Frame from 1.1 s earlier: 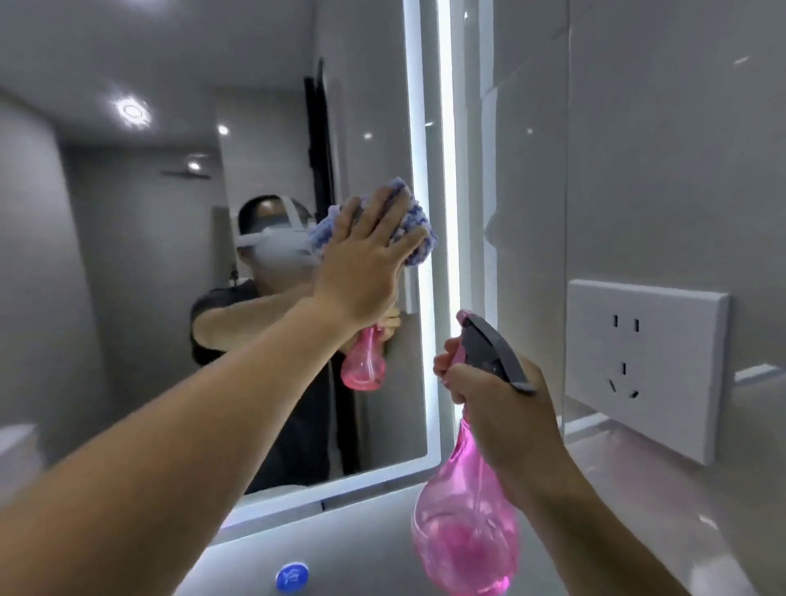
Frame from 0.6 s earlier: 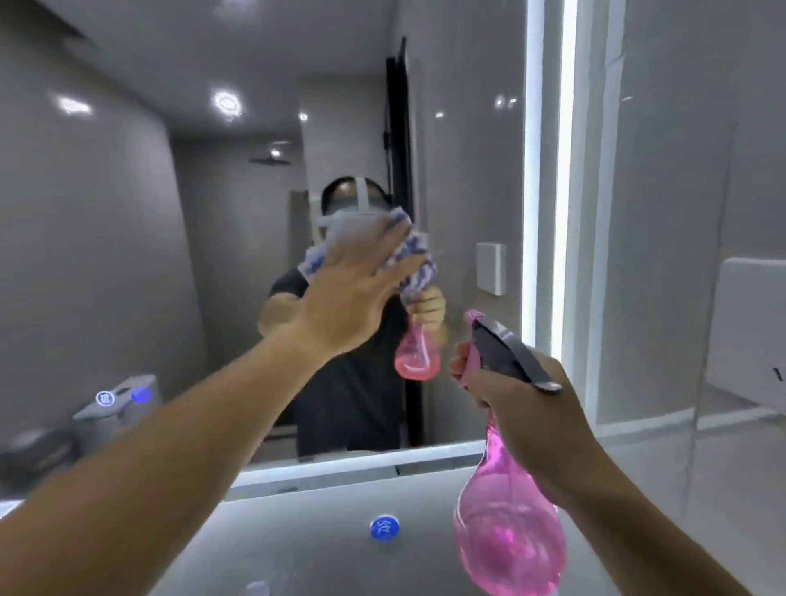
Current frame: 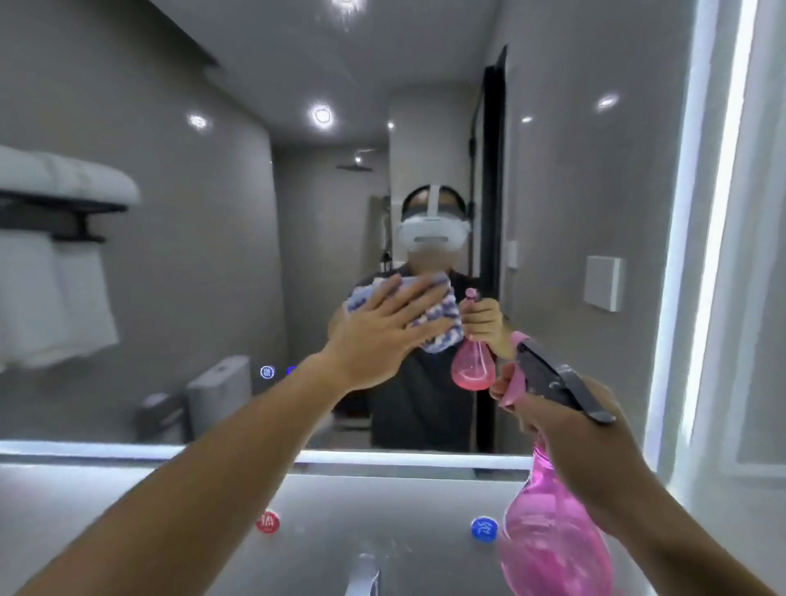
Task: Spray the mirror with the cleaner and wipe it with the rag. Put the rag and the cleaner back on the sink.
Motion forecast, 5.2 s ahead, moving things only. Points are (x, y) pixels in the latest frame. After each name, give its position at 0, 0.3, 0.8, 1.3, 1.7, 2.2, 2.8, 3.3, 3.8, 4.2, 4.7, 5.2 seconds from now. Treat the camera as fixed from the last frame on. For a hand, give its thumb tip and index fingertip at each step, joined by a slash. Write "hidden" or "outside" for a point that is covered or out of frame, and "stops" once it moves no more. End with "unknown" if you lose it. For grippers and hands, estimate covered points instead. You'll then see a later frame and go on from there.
blue and white striped rag: (408, 312) (405, 447) (352, 456) (173, 435) (154, 202) (275, 117) (377, 41) (529, 409) outside outside outside outside
pink spray bottle: (549, 492) (471, 499) (384, 510) (303, 505) (328, 387) (591, 361) (710, 407) outside outside outside outside outside
left hand: (411, 330)/(450, 311) (383, 489)/(425, 477) (323, 508)/(365, 487) (150, 473)/(203, 418) (201, 233)/(203, 184) (320, 138)/(317, 72) (397, 47)/outside (533, 457)/(563, 454) outside outside outside outside
right hand: (511, 398)/(525, 415) (445, 422)/(440, 443) (369, 447)/(353, 445) (278, 423)/(253, 400) (315, 310)/(319, 321) (549, 254)/(548, 248) (672, 325)/(665, 326) (636, 472)/(638, 476) outside outside outside outside

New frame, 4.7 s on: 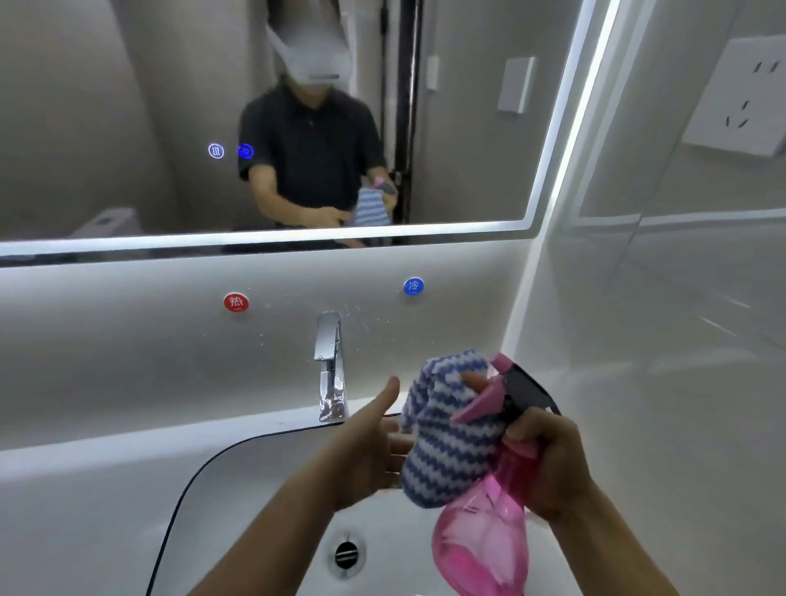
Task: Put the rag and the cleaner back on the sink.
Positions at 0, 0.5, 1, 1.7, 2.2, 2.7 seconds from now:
blue and white striped rag: (447, 428) (456, 459) (489, 418) (500, 385) (481, 393) (479, 396)
pink spray bottle: (496, 492) (543, 488) (593, 462) (565, 393) (533, 385) (484, 372)
left hand: (402, 380)/(432, 432) (448, 449)/(447, 411) (466, 422)/(462, 373) (495, 364)/(503, 362) (462, 380)/(446, 375) (408, 402)/(415, 392)
right hand: (506, 450)/(449, 388) (526, 458)/(500, 428) (565, 428)/(521, 389) (556, 377)/(544, 367) (526, 360)/(532, 382) (475, 371)/(480, 367)

